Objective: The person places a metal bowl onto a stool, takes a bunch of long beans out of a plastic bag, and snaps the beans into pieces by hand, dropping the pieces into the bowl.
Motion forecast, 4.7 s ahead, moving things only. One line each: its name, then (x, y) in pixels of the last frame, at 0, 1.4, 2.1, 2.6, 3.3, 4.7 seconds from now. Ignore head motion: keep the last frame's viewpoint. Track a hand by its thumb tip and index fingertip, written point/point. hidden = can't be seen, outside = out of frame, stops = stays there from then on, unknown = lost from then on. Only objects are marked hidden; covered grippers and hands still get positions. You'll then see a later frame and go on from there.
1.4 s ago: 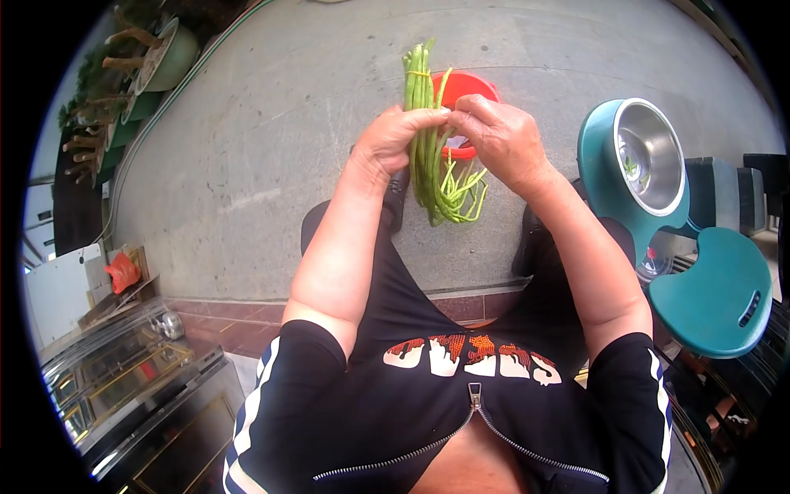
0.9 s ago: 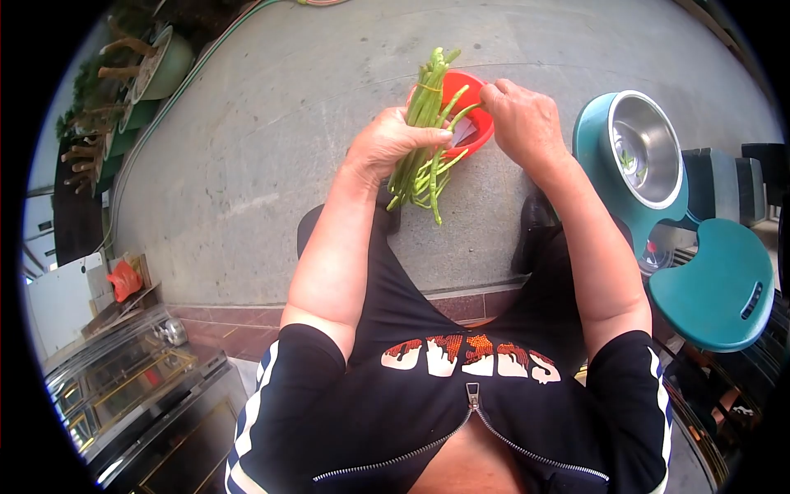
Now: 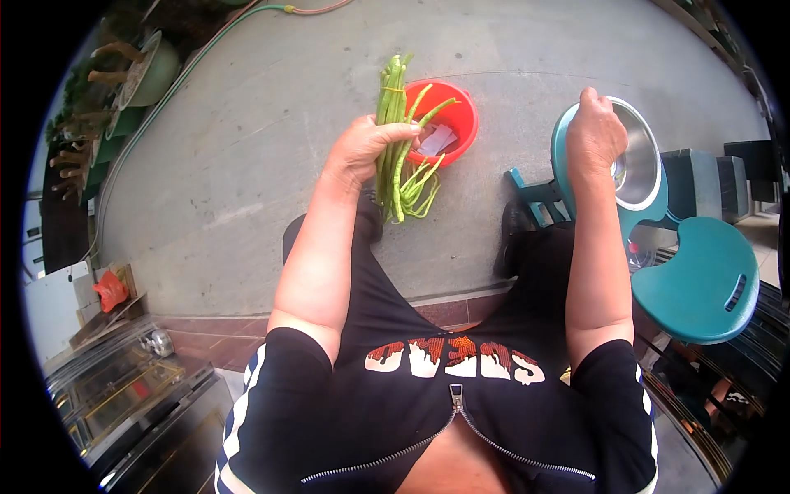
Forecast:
left hand: (417, 128)/(418, 128) (402, 108)/(411, 111) (416, 120)/(419, 122) (410, 140)/(412, 137) unknown
right hand: (589, 108)/(588, 106) (430, 120)/(437, 121) (431, 128)/(426, 115) (455, 118)/(450, 112) (437, 140)/(430, 134) (424, 145)/(415, 128)

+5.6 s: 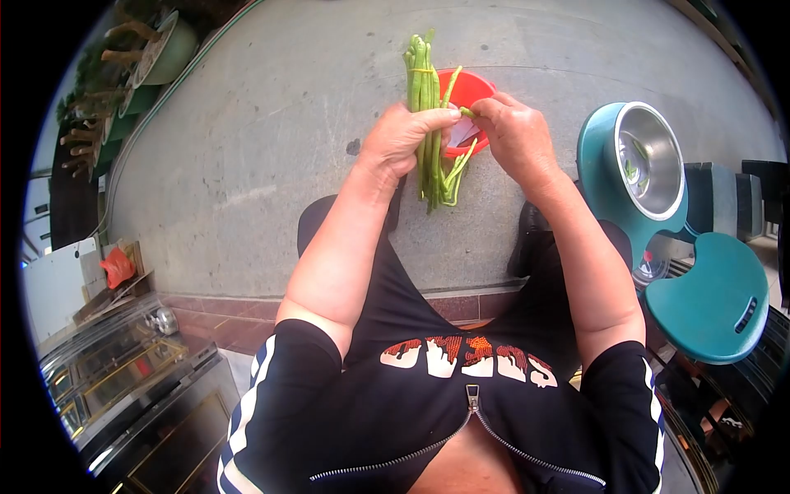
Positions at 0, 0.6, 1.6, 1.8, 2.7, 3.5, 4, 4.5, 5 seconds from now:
bunch of long green beans: (428, 127) (417, 124) (434, 127) (438, 125) (436, 118) (474, 133) (461, 135) (415, 134) (402, 122)
left hand: (454, 111)/(450, 116) (445, 100)/(438, 105) (465, 126)/(461, 119) (465, 133)/(466, 126) (465, 106)/(463, 104) (509, 127)/(509, 126) (496, 134)/(495, 135) (446, 120)/(446, 127) (429, 113)/(431, 112)
right hand: (481, 119)/(480, 111) (521, 81)/(511, 79) (486, 121)/(480, 110) (479, 130)/(474, 122) (635, 113)/(635, 105) (526, 127)/(520, 122) (658, 149)/(663, 136) (488, 98)/(479, 86) (480, 94)/(482, 95)

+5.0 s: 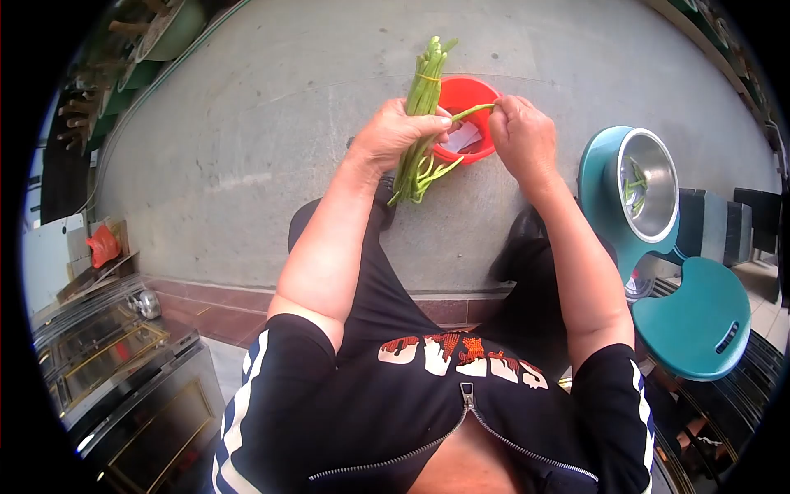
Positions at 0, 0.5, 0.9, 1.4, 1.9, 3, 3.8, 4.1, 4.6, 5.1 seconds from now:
bunch of long green beans: (418, 126) (414, 129) (424, 133) (418, 129) (431, 136) (433, 139) (415, 136) (430, 137) (428, 138) (425, 131)
left hand: (447, 121)/(448, 119) (436, 106)/(437, 107) (452, 125)/(453, 122) (445, 126)/(444, 123) (459, 128)/(457, 125) (454, 127)/(461, 126) (445, 120)/(444, 119) (459, 123)/(458, 123) (459, 129)/(457, 129) (454, 113)/(455, 116)
right hand: (498, 107)/(500, 109) (497, 97)/(502, 88) (479, 126)/(469, 112) (507, 113)/(500, 108) (476, 136)/(466, 120) (475, 137)/(464, 123) (563, 86)/(556, 85) (482, 132)/(481, 118) (503, 119)/(499, 118) (664, 163)/(664, 156)

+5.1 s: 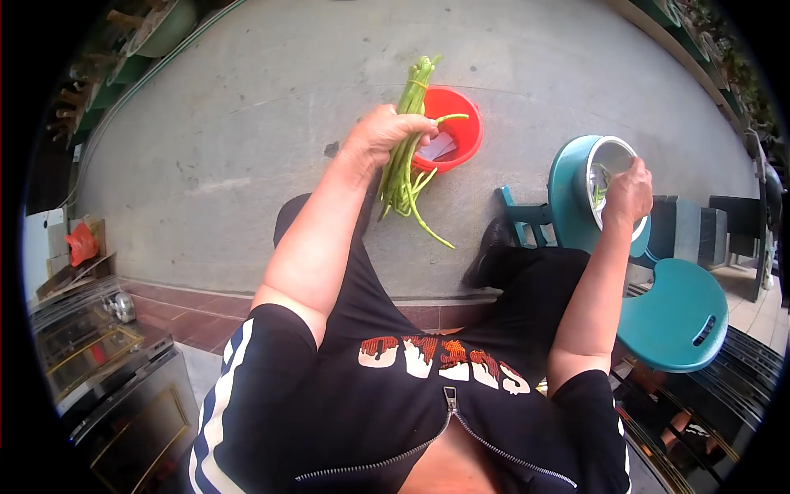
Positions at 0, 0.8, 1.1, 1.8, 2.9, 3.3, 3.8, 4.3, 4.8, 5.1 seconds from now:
bunch of long green beans: (405, 136) (425, 146) (417, 145) (421, 146) (425, 146) (419, 147) (410, 138) (420, 135) (413, 131) (407, 136)
left hand: (433, 120)/(434, 123) (456, 142)/(454, 140) (447, 139)/(445, 139) (453, 134)/(453, 135) (449, 124)/(452, 131) (453, 135)/(452, 135) (440, 122)/(441, 123) (451, 119)/(448, 121) (441, 113)/(438, 117) (433, 106)/(434, 110)
right hand: (633, 168)/(632, 161) (478, 145)/(471, 135) (489, 136)/(483, 131) (458, 145)/(457, 136) (458, 141)/(463, 131) (474, 142)/(470, 130) (598, 125)/(595, 122) (491, 134)/(493, 135) (466, 149)/(464, 145) (472, 123)/(466, 124)

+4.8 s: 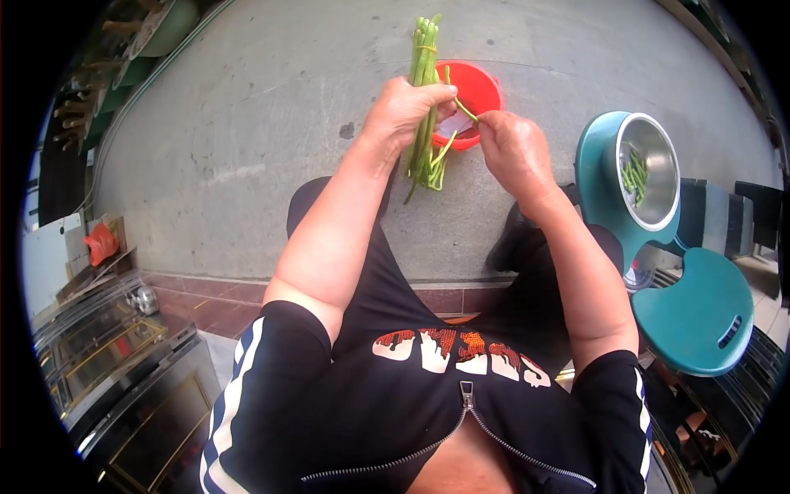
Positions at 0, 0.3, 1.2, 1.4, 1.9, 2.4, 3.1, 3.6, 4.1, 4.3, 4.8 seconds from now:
bunch of long green beans: (423, 107) (417, 113) (430, 111) (427, 109) (446, 116) (462, 123) (435, 110) (445, 113) (427, 110) (423, 111) (432, 114)
left hand: (454, 86)/(451, 91) (444, 79)/(446, 84) (461, 95)/(459, 95) (453, 87)/(454, 91) (476, 101)/(474, 109) (493, 130)/(489, 128) (469, 116)/(468, 115) (473, 125)/(470, 121) (458, 114)/(460, 111) (454, 110)/(459, 109) (459, 115)/(463, 111)
right hand: (483, 125)/(481, 121) (488, 97)/(482, 98) (466, 117)/(468, 117) (469, 110)/(468, 105) (479, 109)/(479, 111) (645, 154)/(648, 149) (493, 91)/(487, 90) (518, 84)/(504, 84) (506, 97)/(500, 88) (502, 96)/(499, 89) (489, 92)/(482, 99)

